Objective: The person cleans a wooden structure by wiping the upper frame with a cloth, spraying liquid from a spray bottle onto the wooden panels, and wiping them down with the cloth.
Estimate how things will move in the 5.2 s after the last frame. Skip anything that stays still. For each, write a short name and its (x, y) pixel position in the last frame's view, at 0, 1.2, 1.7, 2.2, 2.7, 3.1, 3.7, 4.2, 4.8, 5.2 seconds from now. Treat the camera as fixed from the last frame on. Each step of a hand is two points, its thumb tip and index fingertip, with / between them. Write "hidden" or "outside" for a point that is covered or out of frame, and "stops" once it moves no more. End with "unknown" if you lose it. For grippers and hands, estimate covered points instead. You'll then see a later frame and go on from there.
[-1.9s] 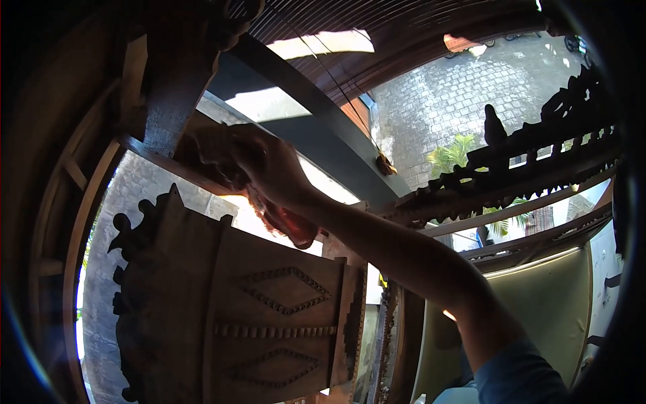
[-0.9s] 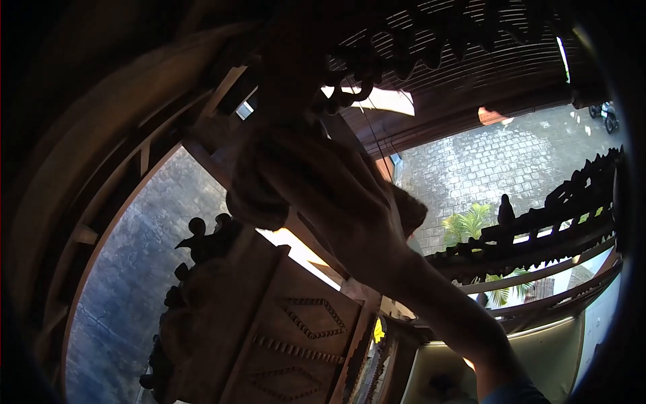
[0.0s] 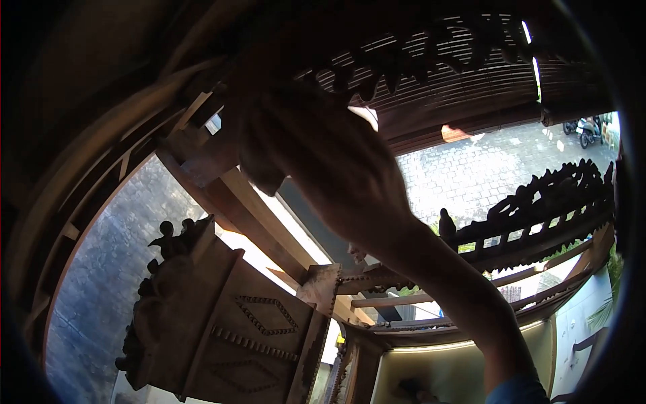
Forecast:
red checkered cloth: (262, 157) (484, 374) (470, 384) (470, 386) (466, 388) (486, 397) (478, 390) (470, 391) (473, 392) (484, 396)
clear spray bottle: hidden (368, 338) (363, 299) (301, 331) (451, 288) (530, 238) (453, 269) (356, 261) (393, 269) (403, 273)
left hand: outside/(335, 402) (351, 325)/(339, 302) (307, 235)/(316, 237) (222, 282)/(244, 277) (427, 201)/(424, 212) (518, 89)/(513, 131) (462, 124)/(445, 128) (288, 128)/(321, 148) (361, 90)/(362, 130) (361, 72)/(371, 116)
right hand: (281, 164)/(269, 121) (497, 368)/(486, 366) (479, 375)/(473, 380) (478, 375)/(473, 382) (485, 381)/(480, 387) (496, 392)/(491, 392) (487, 383)/(482, 390) (477, 384)/(473, 392) (483, 384)/(476, 393) (494, 386)/(486, 396)

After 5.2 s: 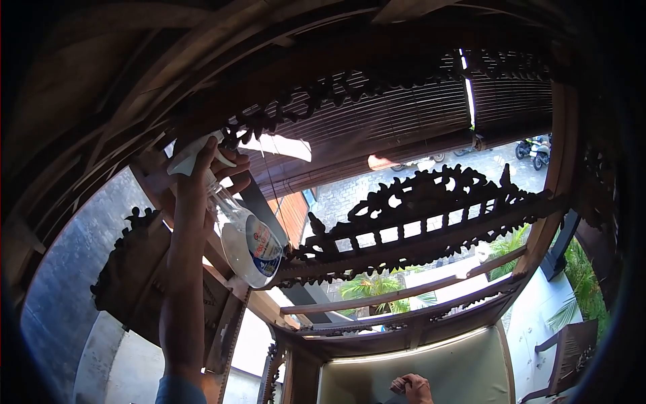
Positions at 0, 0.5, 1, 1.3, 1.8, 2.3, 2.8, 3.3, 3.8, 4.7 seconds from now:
red checkered cloth: (399, 385) (397, 378) (440, 134) (394, 152) (294, 147) (287, 201) (331, 195) (182, 204) (335, 266) (340, 294)
clear spray bottle: (238, 227) (233, 233) (269, 368) (269, 380) (284, 380) (278, 385) (279, 388) (275, 402) (292, 403) outside
left hand: (211, 142)/(227, 156) (204, 157)/(214, 172) (262, 339)/(263, 333) (280, 381)/(279, 377) (297, 383)/(294, 375) (291, 388)/(285, 377) (291, 394)/(285, 384) outside/(279, 399) outside/(298, 393) outside/(316, 400)
right hand: (408, 376)/(402, 385) (407, 370)/(401, 373) (447, 135)/(455, 114) (338, 96)/(341, 72) (301, 143)/(300, 114) (247, 171)/(240, 144) (309, 132)/(319, 117) (191, 209)/(191, 200) (308, 264)/(301, 243) (346, 306)/(347, 295)

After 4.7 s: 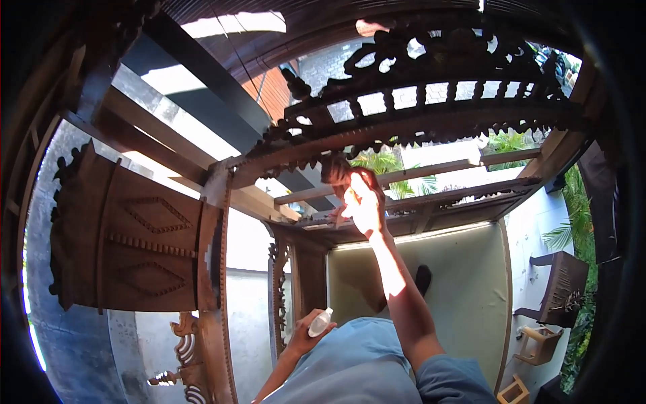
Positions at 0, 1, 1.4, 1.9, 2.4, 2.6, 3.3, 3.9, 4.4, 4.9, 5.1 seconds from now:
red checkered cloth: (341, 180) (410, 291) (434, 310) (458, 312) (393, 333) (369, 326) (342, 275) (351, 287) (349, 285) (343, 295) (343, 297)
clear spray bottle: (319, 324) (394, 321) (417, 338) (425, 370) (368, 388) (356, 377) (332, 298) (334, 295) (333, 308) (334, 346) (335, 352)
left hand: (336, 326)/(327, 315) (404, 321)/(404, 310) (423, 330)/(423, 318) (439, 364)/(432, 355) (374, 379)/(368, 375) (363, 368)/(357, 365) (333, 291)/(328, 291) (330, 288)/(330, 290) (326, 305)/(326, 305) (326, 346)/(324, 346) (325, 353)/(325, 352)
right hand: (349, 194)/(349, 180) (419, 295)/(417, 286) (440, 323)/(432, 303) (461, 314)/(453, 303) (400, 336)/(390, 328) (377, 336)/(370, 325) (342, 275)/(339, 273) (349, 284)/(347, 283) (348, 283)/(346, 281) (341, 293)/(339, 291) (342, 295)/(338, 293)

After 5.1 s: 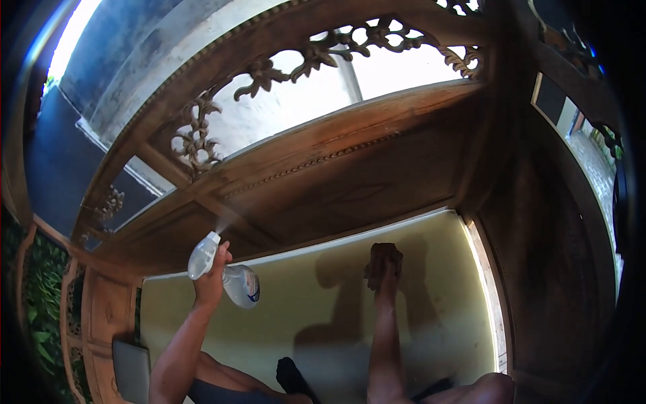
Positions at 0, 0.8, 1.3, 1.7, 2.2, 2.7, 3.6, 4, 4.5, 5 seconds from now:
red checkered cloth: (383, 264) (480, 105) (372, 128) (277, 169) (206, 195) (278, 161) (468, 93) (460, 110) (332, 144) (235, 194)
clear spray bottle: (228, 275) (259, 318) (286, 324) (274, 326) (261, 328) (285, 313) (311, 304) (311, 317) (293, 331) (251, 354)
left hand: (222, 249)/(224, 249) (280, 337)/(281, 324) (304, 350)/(310, 337) (297, 370)/(305, 363) (289, 372)/(296, 365) (309, 354)/(320, 346) (329, 343)/(338, 332) (329, 362)/(341, 355) (312, 378)/(323, 372) (272, 393)/(282, 388)
right hand: (386, 260)/(388, 251) (465, 99)/(496, 92) (343, 147)/(372, 124) (260, 189)/(263, 165) (211, 215)/(187, 201) (273, 185)/(250, 165) (462, 113)/(462, 85) (444, 118)/(462, 100) (324, 161)/(326, 134) (225, 211)/(210, 195)

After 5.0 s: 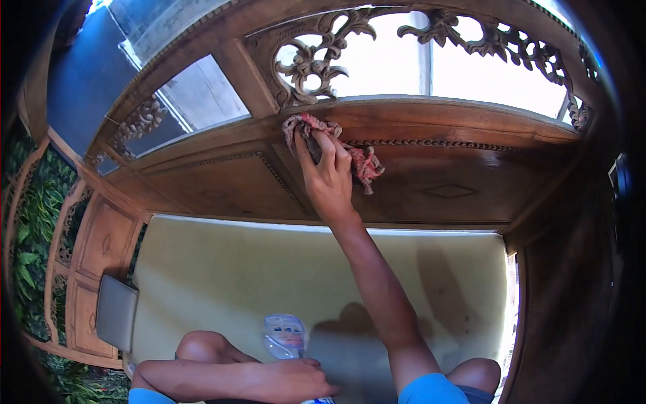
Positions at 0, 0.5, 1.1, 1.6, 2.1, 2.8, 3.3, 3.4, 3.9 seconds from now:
red checkered cloth: (331, 146) (310, 167) (316, 177) (304, 194) (322, 222) (481, 264) (494, 306) (495, 307) (484, 299)
clear spray bottle: (289, 345) (266, 266) (272, 270) (271, 270) (272, 270) (296, 268) (420, 250) (419, 251) (355, 246)
left hand: (306, 395)/(319, 391) (277, 264)/(276, 258) (278, 265)/(270, 252) (276, 264)/(269, 253) (276, 264)/(270, 253) (298, 256)/(295, 240) (438, 261)/(436, 247) (437, 260)/(434, 246) (370, 250)/(366, 235)
right hand: (309, 164)/(298, 138) (315, 189)/(306, 165) (325, 190)/(310, 168) (314, 210)/(298, 199) (332, 232)/(321, 218) (491, 255)/(499, 248) (503, 302)/(513, 298) (504, 304)/(514, 299) (495, 289)/(501, 284)

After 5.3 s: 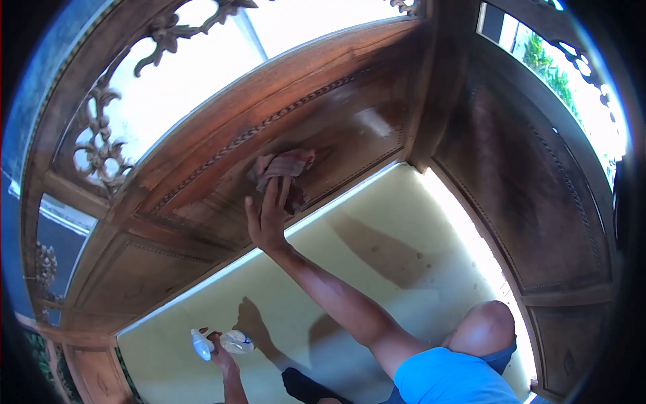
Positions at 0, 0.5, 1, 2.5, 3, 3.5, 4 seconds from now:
red checkered cloth: (282, 174) (207, 238) (288, 206) (262, 230) (250, 256) (407, 122) (293, 193)
right hand: (248, 198)/(277, 171) (215, 250)/(188, 242) (294, 214)/(291, 199) (241, 245)/(259, 230) (261, 251)/(263, 239) (402, 128)/(421, 120) (285, 208)/(302, 187)

